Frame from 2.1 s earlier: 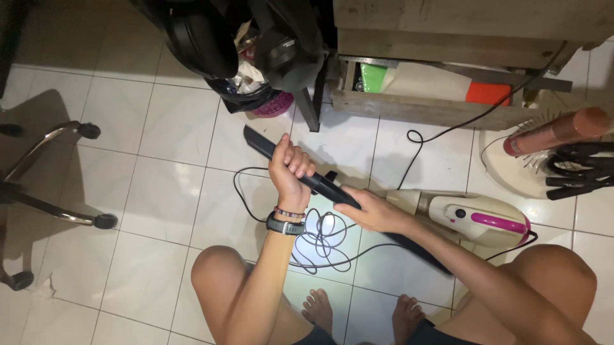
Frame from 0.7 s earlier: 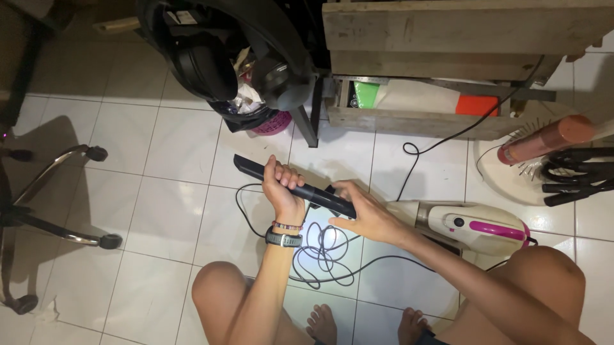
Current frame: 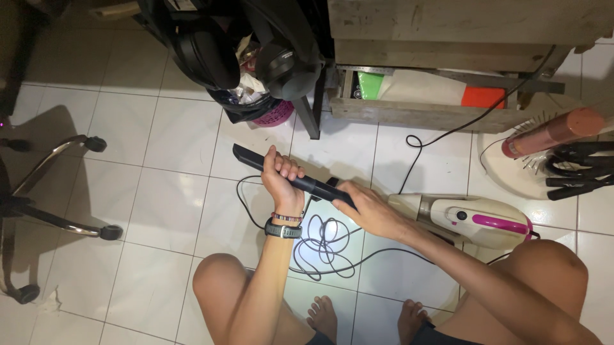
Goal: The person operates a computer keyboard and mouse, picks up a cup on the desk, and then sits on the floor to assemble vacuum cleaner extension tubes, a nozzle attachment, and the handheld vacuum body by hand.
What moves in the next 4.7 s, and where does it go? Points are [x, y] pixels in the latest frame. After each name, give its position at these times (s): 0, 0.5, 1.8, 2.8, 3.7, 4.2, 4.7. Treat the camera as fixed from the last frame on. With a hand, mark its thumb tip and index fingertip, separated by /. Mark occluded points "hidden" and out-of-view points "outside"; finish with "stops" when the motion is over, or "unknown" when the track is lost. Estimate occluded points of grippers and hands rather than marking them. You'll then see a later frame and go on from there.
black crevice nozzle: [267, 165] [267, 163] [289, 157] [352, 179] [350, 180] [339, 166] [280, 190]
black extension tube: [370, 208] [371, 209] [413, 194] [411, 204] [410, 214] [410, 228] [398, 226]
left hand: [270, 147]/[276, 169] [270, 146]/[275, 168] [290, 153]/[291, 151] [359, 178]/[350, 184] [348, 187]/[343, 191] [342, 164]/[332, 165] [277, 179]/[281, 186]
right hand: [334, 203]/[339, 191] [334, 205]/[340, 191] [359, 174]/[363, 158] [387, 196]/[392, 181] [388, 204]/[389, 189] [392, 217]/[387, 196] [365, 211]/[364, 204]

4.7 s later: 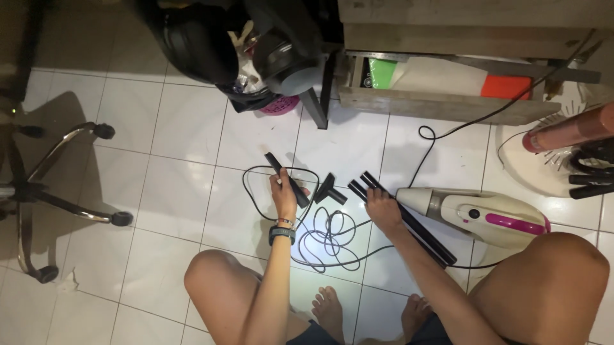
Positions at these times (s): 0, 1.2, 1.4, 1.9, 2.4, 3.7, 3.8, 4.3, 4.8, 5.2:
black crevice nozzle: [287, 179] [258, 119] [257, 123] [237, 134] [165, 166] [210, 157] [219, 154] [240, 151] [246, 154] [244, 158]
black extension tube: [409, 218] [422, 230] stops
black extension tube: [398, 225] [413, 174] [415, 174] [407, 156] [327, 159] [368, 155] [377, 161] [392, 187] [397, 192] [391, 194]
left hand: [284, 169]/[287, 176] [261, 108]/[268, 110] [262, 113]/[268, 114] [239, 121]/[246, 121] [179, 152]/[193, 151] [215, 132]/[228, 149] [227, 130]/[239, 147] [256, 127]/[265, 151] [264, 130]/[272, 155] [261, 135]/[269, 157]
right hand: [374, 201]/[374, 194] [361, 167]/[365, 145] [361, 168]/[364, 144] [346, 159]/[345, 133] [287, 167]/[278, 146] [327, 165]/[326, 147] [337, 168]/[336, 151] [356, 189]/[357, 174] [357, 193]/[361, 178] [361, 176]/[354, 194]

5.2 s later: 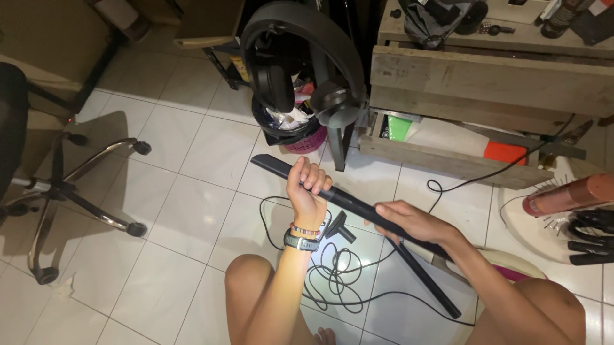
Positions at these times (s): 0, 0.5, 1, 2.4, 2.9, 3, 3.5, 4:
black crevice nozzle: [287, 172] [287, 174] [285, 176] [347, 167] [381, 122] [385, 109] [392, 113] [392, 113]
black extension tube: [401, 228] [400, 232] [395, 224] [465, 139] [494, 140] [497, 138] [505, 134] [499, 134]
left hand: [300, 159]/[302, 178] [300, 160]/[302, 180] [303, 163]/[304, 181] [347, 163]/[353, 161] [367, 171]/[370, 161] [366, 173]/[369, 163] [375, 179]/[384, 177] [378, 199]/[386, 200]
right hand: [376, 208]/[367, 225] [351, 227]/[364, 224] [352, 219]/[365, 212] [438, 149]/[435, 136] [463, 145]/[463, 129] [464, 145]/[462, 125] [445, 159]/[449, 134] [403, 209]/[402, 198]

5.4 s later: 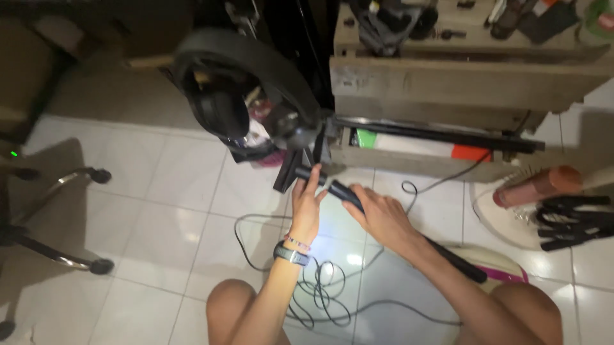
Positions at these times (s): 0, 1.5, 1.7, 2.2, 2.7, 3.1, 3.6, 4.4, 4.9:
black extension tube: [408, 231] [389, 239] [388, 243] [387, 251] [387, 244] [382, 248] [369, 228] [354, 220] [343, 214]
black T-shaped nozzle: [294, 172] [304, 176] [309, 176] [309, 177] [310, 178] [302, 176] [285, 181] [256, 186] [239, 185]
left hand: [313, 173]/[317, 166] [317, 173]/[325, 170] [323, 174]/[329, 175] [322, 175]/[329, 184] [324, 175]/[328, 183] [310, 172]/[316, 182] [292, 174]/[299, 182] [262, 174]/[270, 182] [253, 185]/[261, 187]
right hand: [345, 206]/[353, 192] [343, 212]/[348, 207] [337, 216]/[348, 205] [339, 215]/[340, 212] [332, 217]/[344, 203] [330, 216]/[336, 218] [332, 225]/[348, 215] [348, 232]/[356, 226] [360, 230]/[365, 219]

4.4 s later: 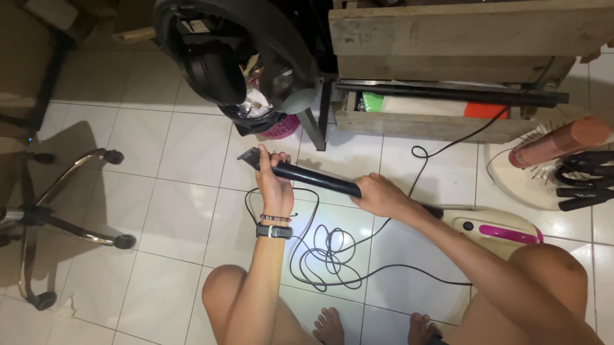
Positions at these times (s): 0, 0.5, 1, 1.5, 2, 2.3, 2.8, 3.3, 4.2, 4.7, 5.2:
black extension tube: [359, 190] [347, 184] [326, 194] [336, 184] [295, 199] [271, 203] [253, 198] [244, 198] [236, 204] [233, 204] [239, 213]
black T-shaped nozzle: [254, 159] [238, 159] [255, 168] [282, 154] [245, 180] [209, 188] [181, 174] [164, 175] [159, 179] [154, 183] [155, 200]
white and pink handheld vacuum body: [480, 228] [480, 228] [480, 228] [457, 217] [415, 230] [391, 228] [389, 229] [387, 227] [376, 234] [373, 230] [372, 226]
left hand: [261, 147]/[270, 154] [253, 158]/[261, 160] [352, 193]/[353, 190] [369, 195]/[352, 185] [309, 195]/[317, 196] [285, 199]/[295, 202] [276, 197]/[287, 201] [274, 197]/[285, 203] [270, 203]/[277, 212] [271, 200]/[277, 210] [244, 203]/[254, 213]
right hand: [354, 202]/[362, 196] [366, 199]/[371, 188] [377, 211]/[373, 201] [455, 231]/[462, 208] [425, 243]/[420, 223] [405, 246]/[399, 224] [407, 248]/[396, 223] [406, 249]/[396, 221] [390, 249]/[382, 226] [388, 248]/[379, 224] [388, 242]/[380, 217]

